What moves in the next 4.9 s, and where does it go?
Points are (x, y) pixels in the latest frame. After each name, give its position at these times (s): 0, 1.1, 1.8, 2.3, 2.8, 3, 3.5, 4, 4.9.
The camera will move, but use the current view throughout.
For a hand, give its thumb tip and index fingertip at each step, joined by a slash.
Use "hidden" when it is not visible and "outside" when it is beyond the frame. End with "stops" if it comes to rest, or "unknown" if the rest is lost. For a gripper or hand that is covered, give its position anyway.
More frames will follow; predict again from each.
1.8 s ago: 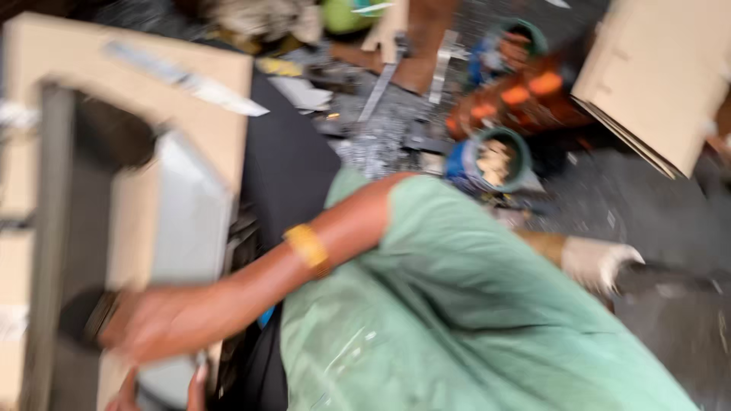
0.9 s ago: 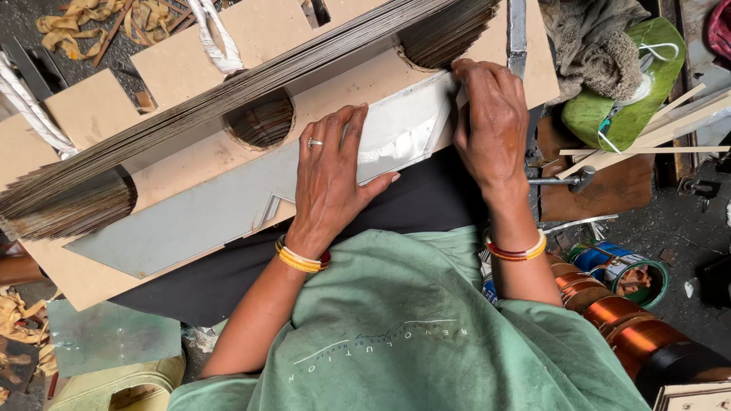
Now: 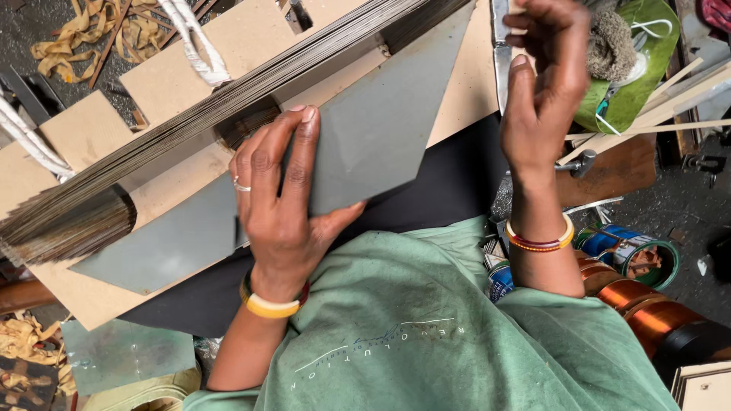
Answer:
grey notched steel lamination sheet: (274, 171) (273, 186) (249, 127) (142, 37) (192, 47) (201, 48) stops
grey notched steel lamination sheet: hidden hidden (273, 198) (282, 181) (280, 186) (278, 185) (280, 186) (275, 187) (282, 160)
left hand: (376, 190)/(314, 116) (394, 192)/(363, 119) (333, 179)/(271, 93) (334, 11)/outside (347, 17)/outside (431, 163)/(395, 65) (434, 170)/(401, 82) (440, 173)/(402, 88) (459, 155)/(418, 92)
right hand: (516, 63)/(513, 20) (489, 77)/(486, 56) (480, 67)/(492, 40) (482, 61)/(458, 55) (473, 64)/(459, 58) (477, 61)/(462, 56) (482, 60)/(466, 51) (488, 62)/(479, 60) (468, 12)/(437, 9)

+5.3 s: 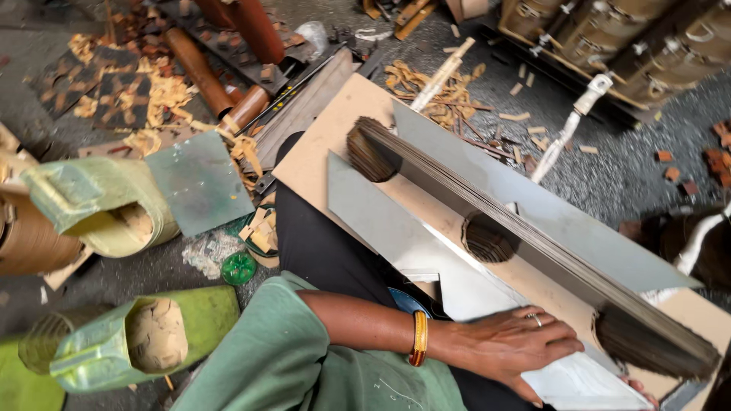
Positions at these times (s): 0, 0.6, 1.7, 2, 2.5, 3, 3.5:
grey notched steel lamination sheet: (457, 268) (453, 275) (472, 280) (475, 280) (463, 293) (474, 301) (465, 299)
left hand: (535, 405)/(578, 347) (540, 404)/(593, 343) (528, 401)/(586, 343) (551, 408)/(618, 337) outside/(625, 378) (443, 316)/(474, 266) (435, 320)/(465, 273)
right hand: (661, 371)/(641, 345) outside outside/(631, 394) (627, 408)/(630, 395) outside outside (451, 329)/(499, 296)

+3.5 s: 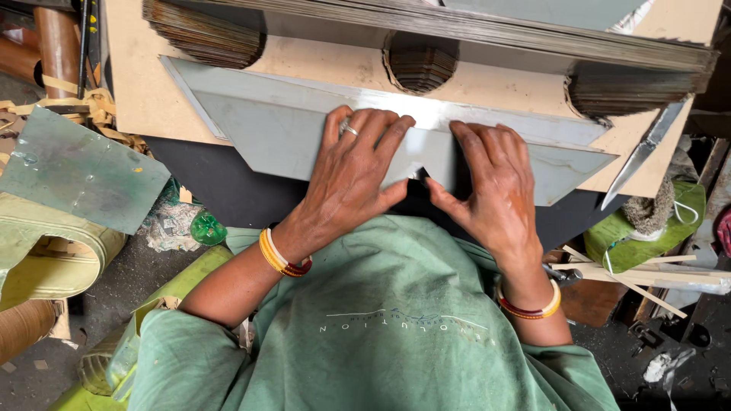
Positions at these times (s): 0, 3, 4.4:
grey notched steel lamination sheet: (423, 146) (367, 34) (420, 33)
left hand: (403, 184)/(409, 119) outside (399, 11)/(408, 6)
right hand: (423, 185)/(457, 122) (538, 124)/(534, 116) (547, 74)/(547, 50)

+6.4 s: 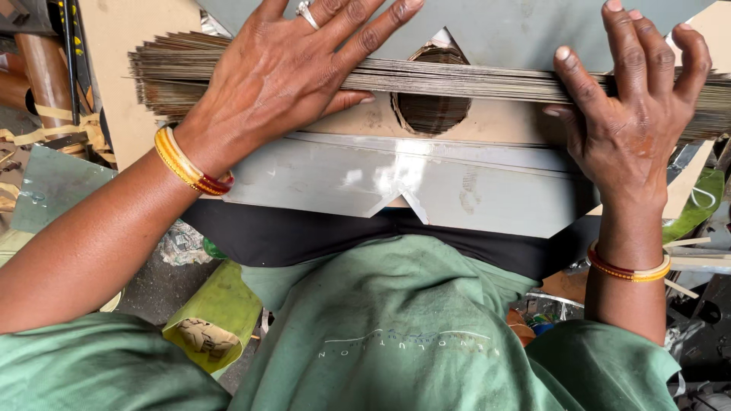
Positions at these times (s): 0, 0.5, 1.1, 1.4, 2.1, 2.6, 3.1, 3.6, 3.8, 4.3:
grey notched steel lamination sheet: (404, 174) (404, 174) (405, 156) (406, 156) (406, 162) (409, 172) (409, 177) (410, 183) (413, 188) (418, 189)
right hand: (552, 116)/(566, 62) (543, 120)/(575, 63) (427, 193)/(452, 139) (426, 198)/(450, 142) (430, 206)/(447, 144) (432, 215)/(452, 156) (431, 220)/(448, 162) (432, 225)/(453, 164) (428, 229)/(446, 167) (433, 232)/(453, 166)

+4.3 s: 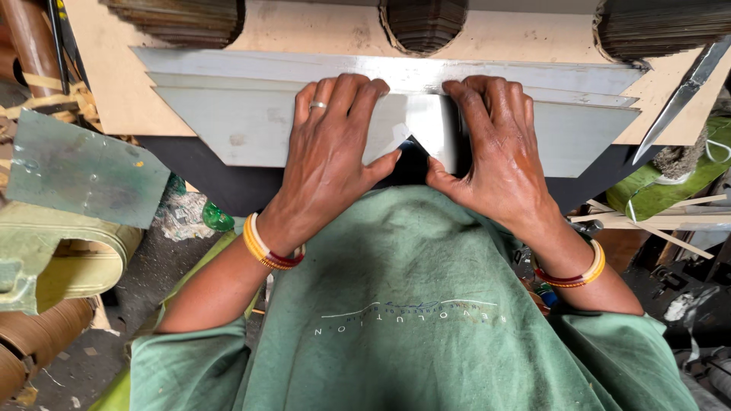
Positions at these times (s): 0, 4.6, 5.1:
grey notched steel lamination sheet: (411, 116) outside outside
left hand: (397, 159)/(384, 88) outside outside
right hand: (430, 165)/(448, 86) outside outside

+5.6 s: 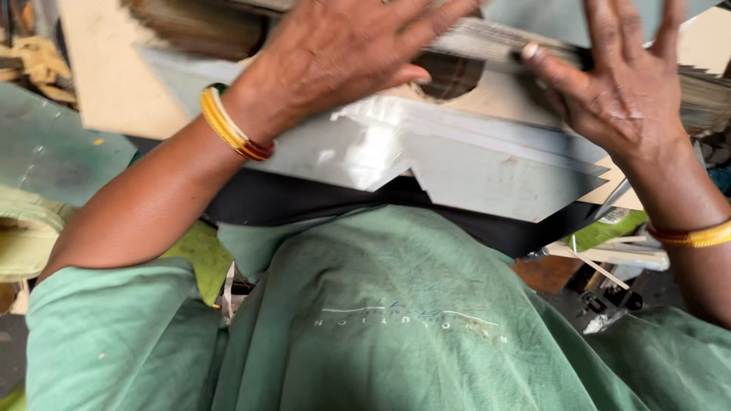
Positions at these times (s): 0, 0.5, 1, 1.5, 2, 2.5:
grey notched steel lamination sheet: (409, 148) (414, 145) (408, 131) (409, 128) (405, 134) (425, 170)
left hand: (411, 95)/(466, 1) (389, 188)/(399, 124) (379, 173)/(390, 105) (377, 178)/(384, 104) (382, 168)/(390, 99) (402, 178)/(414, 143)
right hand: (548, 84)/(516, 46) (424, 198)/(457, 137) (418, 187)/(451, 117) (424, 178)/(450, 114) (412, 183)/(439, 117) (442, 187)/(486, 153)

